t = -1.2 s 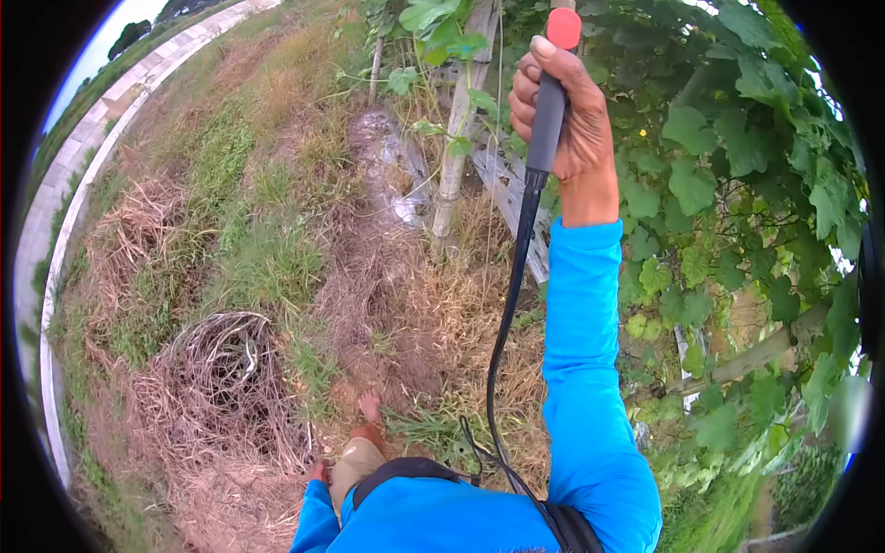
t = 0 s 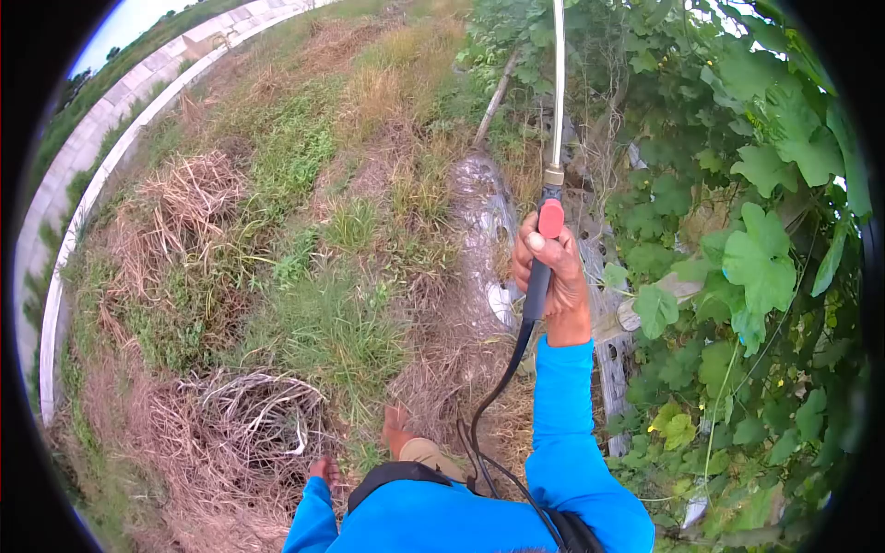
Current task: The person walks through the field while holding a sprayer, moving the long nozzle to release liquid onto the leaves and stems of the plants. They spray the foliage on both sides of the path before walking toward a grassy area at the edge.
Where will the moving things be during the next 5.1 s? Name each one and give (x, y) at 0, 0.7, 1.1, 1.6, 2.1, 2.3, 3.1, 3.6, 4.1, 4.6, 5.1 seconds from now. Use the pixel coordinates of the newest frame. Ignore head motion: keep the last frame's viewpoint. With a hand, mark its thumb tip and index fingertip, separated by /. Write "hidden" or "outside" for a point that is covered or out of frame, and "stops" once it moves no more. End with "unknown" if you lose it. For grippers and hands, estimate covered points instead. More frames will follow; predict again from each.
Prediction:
sprayer wand with black and red handle: (555, 173) (551, 59) (464, 175) (515, 177) (514, 148) (539, 144) (442, 44) outside outside outside outside
left hand: (327, 454)/(332, 457) (299, 365)/(305, 367) (315, 327)/(319, 334) (345, 262)/(348, 270) (321, 227)/(323, 236) (325, 231)/(327, 240) (367, 163)/(367, 171) (352, 165)/(354, 172) (333, 155)/(336, 159) (329, 138)/(333, 142) (331, 110)/(333, 113)
right hand: (535, 236)/(531, 235) (517, 86)/(524, 95) (485, 277)/(495, 277) (518, 247)/(533, 256) (486, 206)/(495, 212) (495, 197)/(502, 204) (444, 63)/(446, 64) outside/(479, 3) outside outside outside/(423, 3)

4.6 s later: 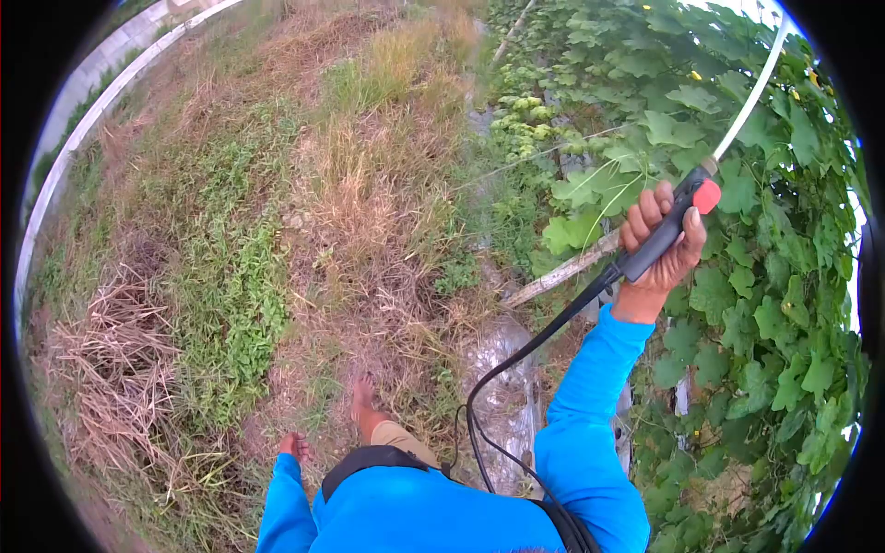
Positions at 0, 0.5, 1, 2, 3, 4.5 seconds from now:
sprayer wand with black and red handle: (708, 169) (596, 81) (545, 51) (506, 4) (509, 2) outside
left hand: (294, 435)/(301, 436) (274, 349)/(280, 352) (272, 310)/(279, 319) (270, 226)/(275, 232) (296, 108)/(300, 116) (351, 83)/(353, 88)
right hand: (696, 216)/(667, 213) (590, 127)/(568, 128) (518, 77)/(520, 87) (485, 22)/(481, 28) (496, 9)/(492, 14) outside

